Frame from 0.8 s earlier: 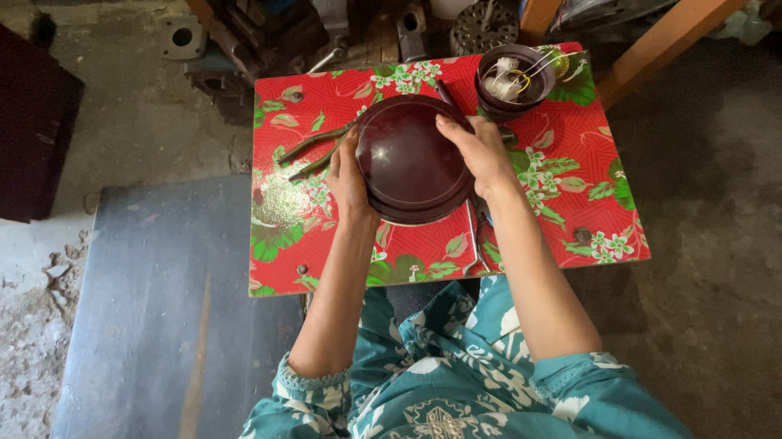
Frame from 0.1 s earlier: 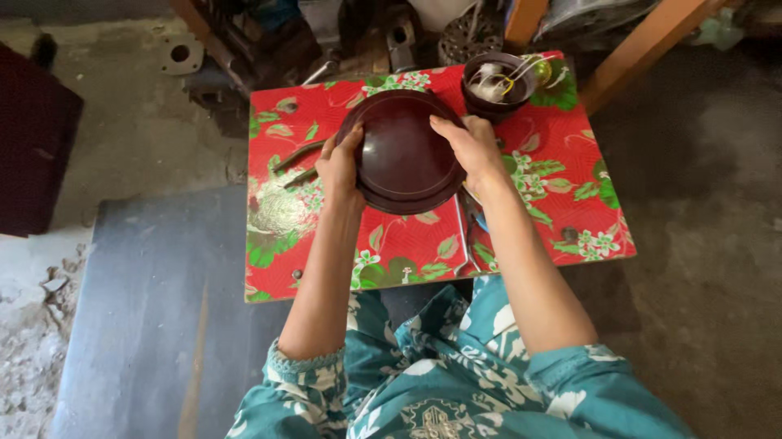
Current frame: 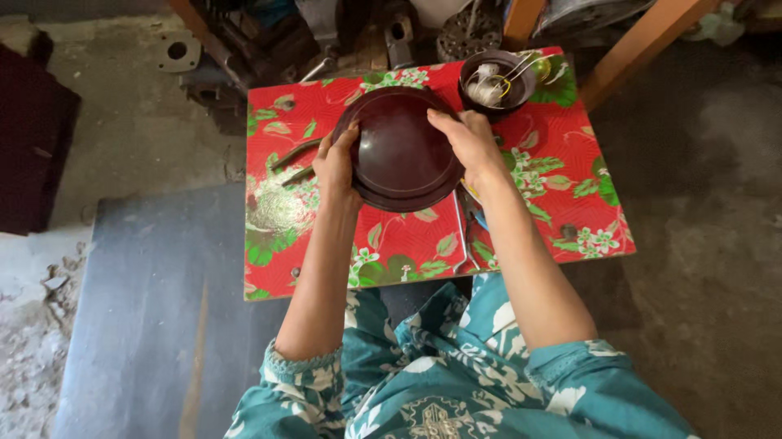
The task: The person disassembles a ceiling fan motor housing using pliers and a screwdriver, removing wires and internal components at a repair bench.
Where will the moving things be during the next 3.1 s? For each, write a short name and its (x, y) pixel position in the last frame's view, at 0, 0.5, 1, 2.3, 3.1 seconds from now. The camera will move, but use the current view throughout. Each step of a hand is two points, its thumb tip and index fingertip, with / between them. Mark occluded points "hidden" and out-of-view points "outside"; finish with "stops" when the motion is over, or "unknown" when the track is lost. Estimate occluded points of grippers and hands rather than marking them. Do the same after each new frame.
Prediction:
round maroon fan motor cover: (398, 149) (372, 81) (376, 134) (384, 124) (377, 125)
maroon canopy cup with capacitor and wires: (495, 83) (495, 83) (495, 83) (485, 52) (407, 120)
left hand: (354, 131)/(351, 121) (237, 99)/(301, 72) (326, 158)/(328, 152) (322, 138)/(339, 122) (321, 138)/(342, 120)
right hand: (432, 114)/(433, 125) (435, 97)/(459, 49) (459, 137)/(477, 104) (528, 63)/(495, 84) (459, 106)/(446, 123)

